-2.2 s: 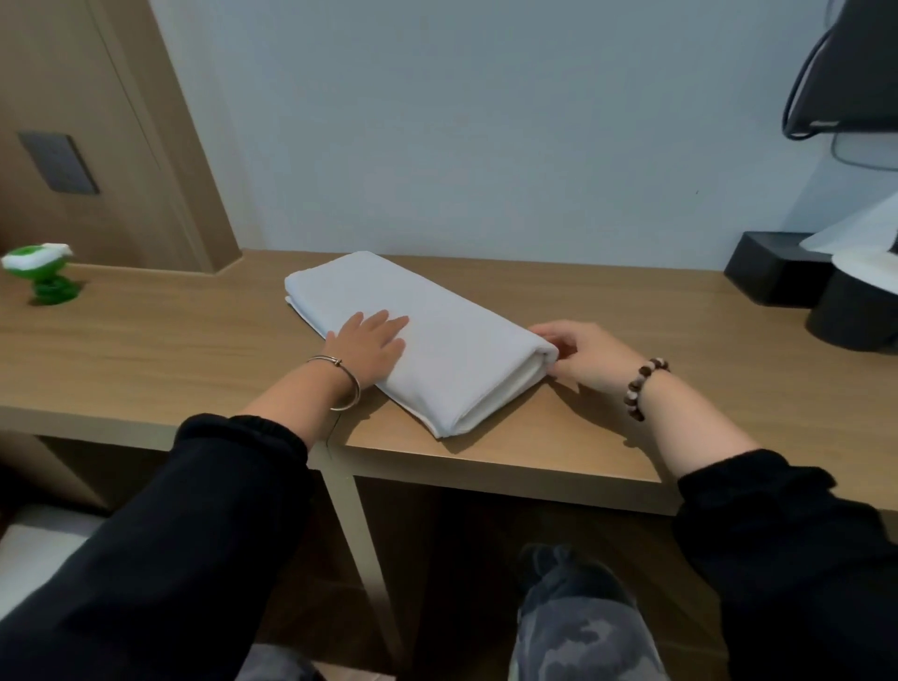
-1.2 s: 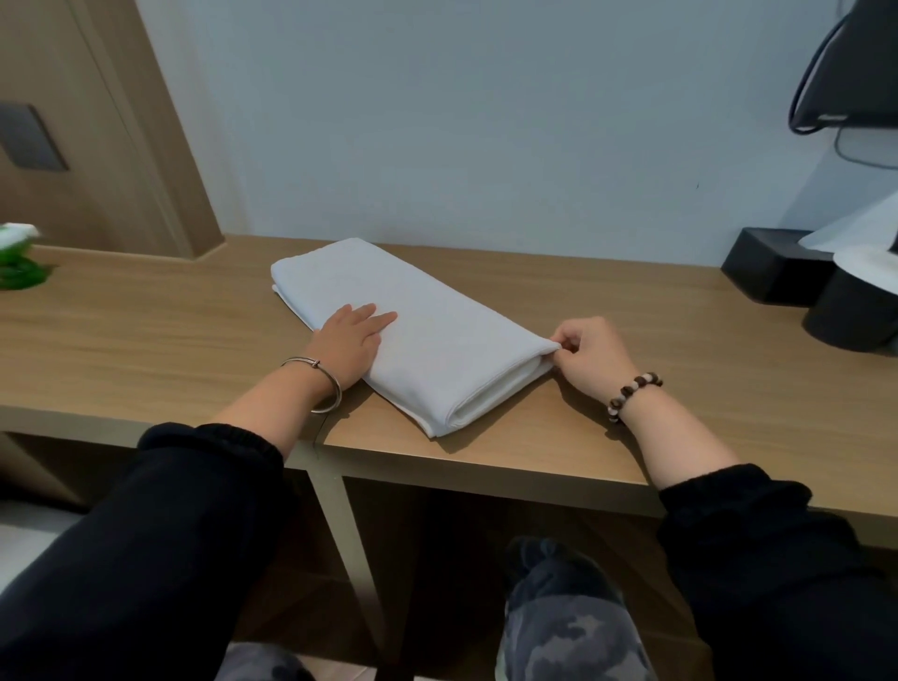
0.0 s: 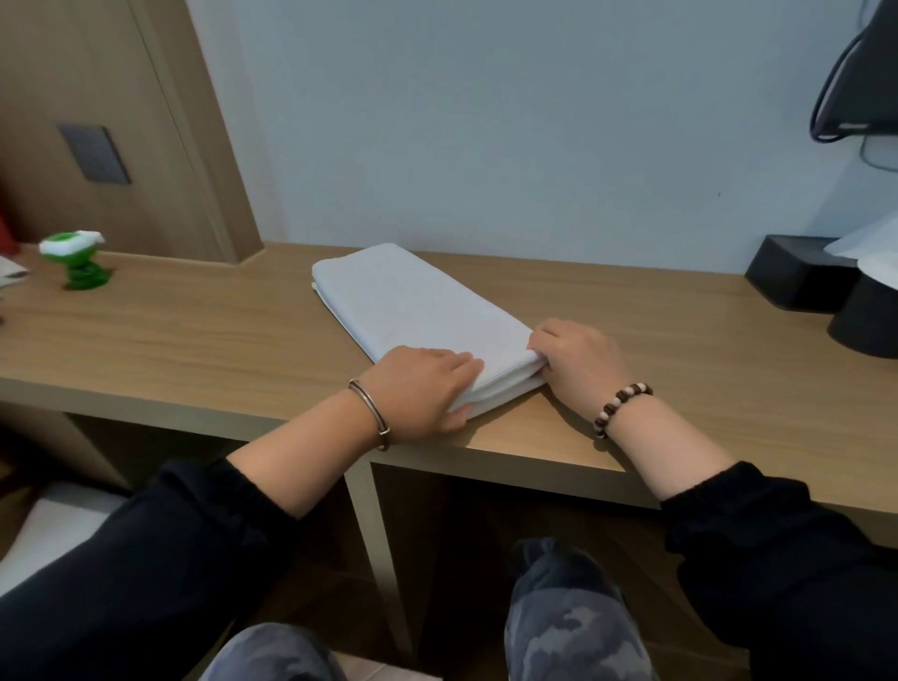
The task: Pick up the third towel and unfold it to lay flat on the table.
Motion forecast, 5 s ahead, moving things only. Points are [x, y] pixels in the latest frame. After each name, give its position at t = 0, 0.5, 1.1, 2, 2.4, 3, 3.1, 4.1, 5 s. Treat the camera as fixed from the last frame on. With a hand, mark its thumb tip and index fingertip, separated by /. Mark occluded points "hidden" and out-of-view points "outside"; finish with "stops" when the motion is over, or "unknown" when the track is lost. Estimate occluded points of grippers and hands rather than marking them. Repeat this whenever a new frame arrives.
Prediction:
folded white towel: [425, 317] [419, 330] [415, 320] [418, 322] [416, 318] [456, 337] [457, 338] [484, 342] [488, 335]
left hand: [476, 399]/[481, 359] [514, 399]/[510, 373] [460, 358]/[479, 327] [444, 361]/[475, 343] [440, 357]/[475, 337] [440, 363]/[457, 342] [441, 366]/[461, 342] [339, 416]/[375, 376] [316, 347]/[333, 335]
right hand: [555, 352]/[541, 353] [577, 327]/[556, 328] [529, 410]/[525, 396] [545, 381]/[544, 406] [507, 350]/[502, 337] [525, 336]/[538, 333] [518, 334]/[531, 311] [433, 334]/[423, 314] [411, 337]/[399, 317]

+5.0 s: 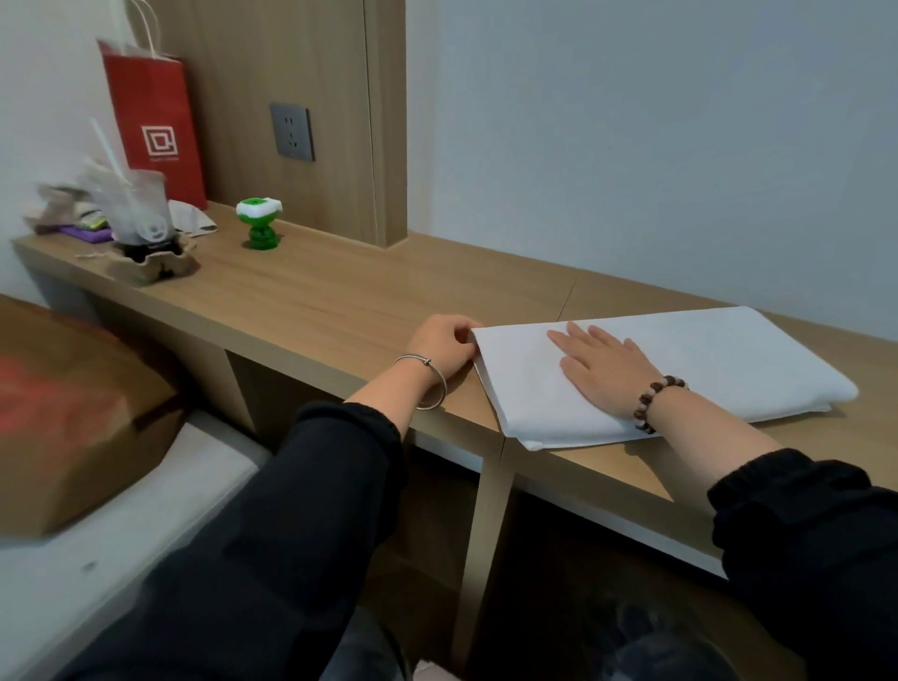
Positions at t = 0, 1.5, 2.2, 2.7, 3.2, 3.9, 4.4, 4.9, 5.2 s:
folded white towel: [657, 369] [660, 372] [650, 383] [635, 392] [640, 389] [643, 390] [639, 389] [637, 388] [641, 381]
left hand: [470, 344]/[487, 336] [482, 316]/[492, 323] [532, 336]/[531, 311] [551, 345]/[537, 318] [572, 354]/[560, 342] [516, 362]/[501, 332] [583, 335]/[581, 311] [586, 343]/[574, 326] [588, 339]/[573, 327]
right hand: [567, 354]/[551, 330] [564, 368]/[560, 347] [624, 344]/[627, 322] [698, 358]/[707, 338] [635, 365]/[635, 340] [758, 395]/[791, 383] [625, 345]/[633, 325] [731, 376]/[740, 351] [676, 355]/[696, 330]

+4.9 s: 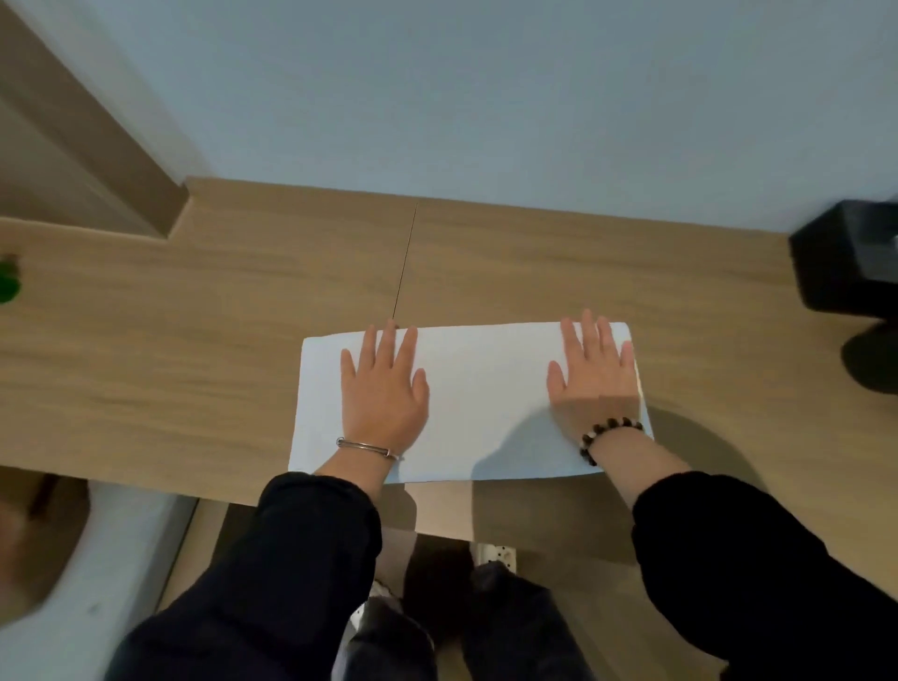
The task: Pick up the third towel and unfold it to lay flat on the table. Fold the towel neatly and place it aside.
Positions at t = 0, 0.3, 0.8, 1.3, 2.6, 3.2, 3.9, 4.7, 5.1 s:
folded white towel: [470, 400] [471, 400] [477, 398] [475, 396] [451, 403] [219, 494] outside outside outside
left hand: [415, 370]/[407, 331] [416, 368]/[407, 330] [410, 398]/[411, 352] [354, 406]/[344, 359] [382, 368]/[386, 345] [80, 528]/[76, 522] outside outside outside
right hand: [555, 361]/[571, 318] [502, 360]/[525, 314] [490, 391]/[497, 344] [585, 406]/[608, 363] [472, 356]/[469, 335] [242, 438]/[242, 423] outside outside outside

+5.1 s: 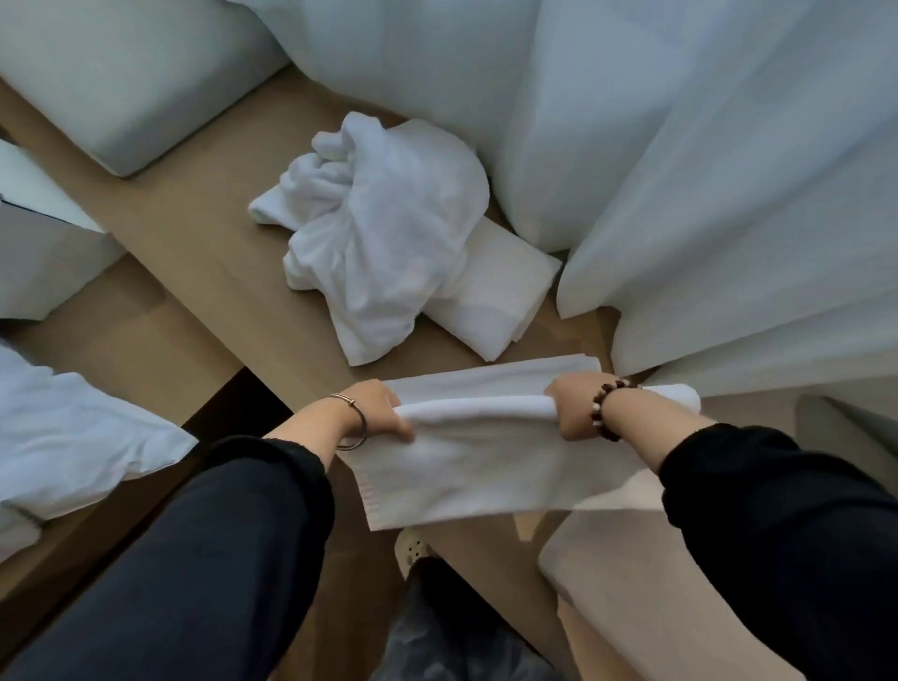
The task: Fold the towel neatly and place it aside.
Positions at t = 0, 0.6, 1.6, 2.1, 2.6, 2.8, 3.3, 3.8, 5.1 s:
folded white towel: [505, 452] [501, 428] [506, 424] [509, 423] [493, 430] stops
left hand: [412, 436]/[393, 431] [396, 400]/[395, 418] [388, 401]/[379, 401] [463, 423]/[460, 383] [464, 417]/[462, 378] [466, 412]/[463, 366] [397, 325]/[382, 266] [363, 224]/[330, 221] unknown
right hand: [569, 417]/[564, 420] [546, 375]/[540, 372] [544, 363]/[545, 374] [528, 402]/[531, 364] [559, 386]/[574, 353] [533, 386]/[543, 349] [452, 296]/[474, 258] [367, 242]/[448, 212] unknown

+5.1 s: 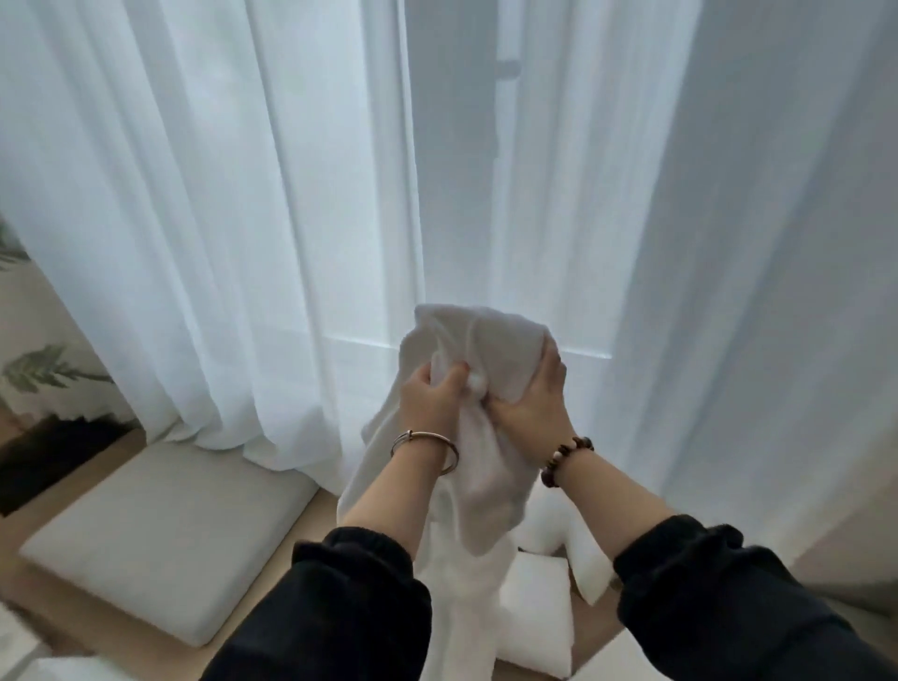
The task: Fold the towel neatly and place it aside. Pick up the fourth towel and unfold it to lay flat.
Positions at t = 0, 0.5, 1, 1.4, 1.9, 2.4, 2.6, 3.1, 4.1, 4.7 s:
large crumpled white towel: [460, 442] [689, 291] hidden hidden hidden hidden hidden hidden hidden hidden
left hand: [462, 364]/[461, 384] [768, 87]/[754, 132] unknown
right hand: [471, 388]/[541, 327] [769, 147]/outside unknown

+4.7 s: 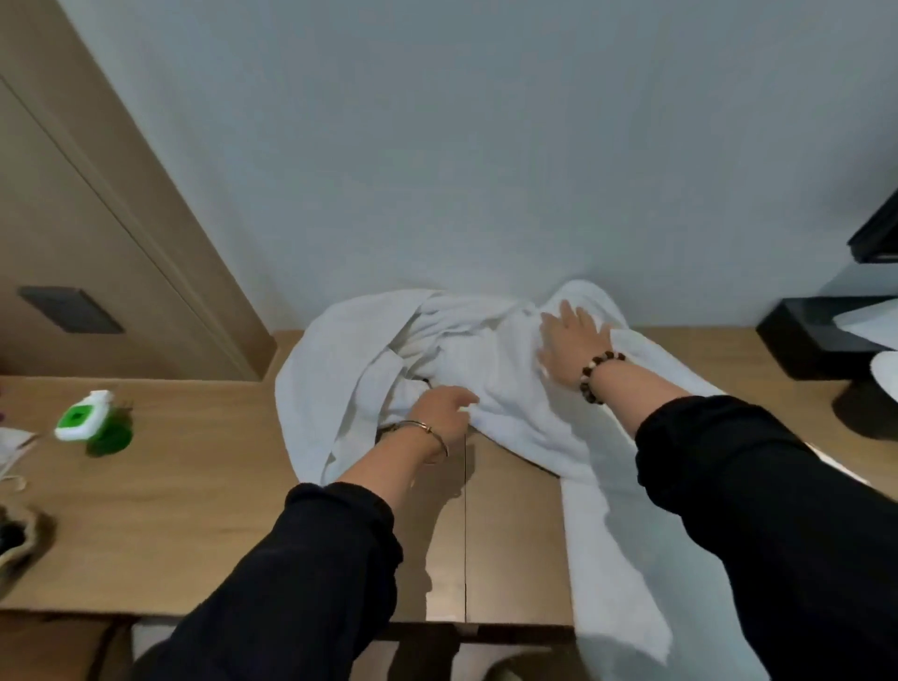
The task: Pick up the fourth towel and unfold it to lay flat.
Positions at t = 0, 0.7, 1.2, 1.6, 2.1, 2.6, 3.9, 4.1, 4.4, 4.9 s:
large crumpled white towel: [512, 379] [475, 395] [423, 435] [373, 431] [408, 425] [371, 459] [463, 414] [473, 421] [467, 442] [469, 481]
left hand: [468, 410]/[475, 398] [231, 420]/[244, 417] [237, 461]/[244, 468] [168, 351]/[164, 308] [301, 530]/[327, 461] [155, 579]/[165, 564] [425, 527]/[407, 487] [396, 550]/[404, 488] [332, 524]/[337, 521] [402, 580]/[388, 557]
right hand: [539, 349]/[545, 313] [521, 418]/[522, 402] [417, 419]/[426, 419] [412, 290]/[422, 257] [395, 459]/[398, 467] [383, 469]/[390, 474] [486, 457]/[499, 420] [522, 461]/[514, 449] [544, 466]/[556, 444] [573, 510]/[568, 518]

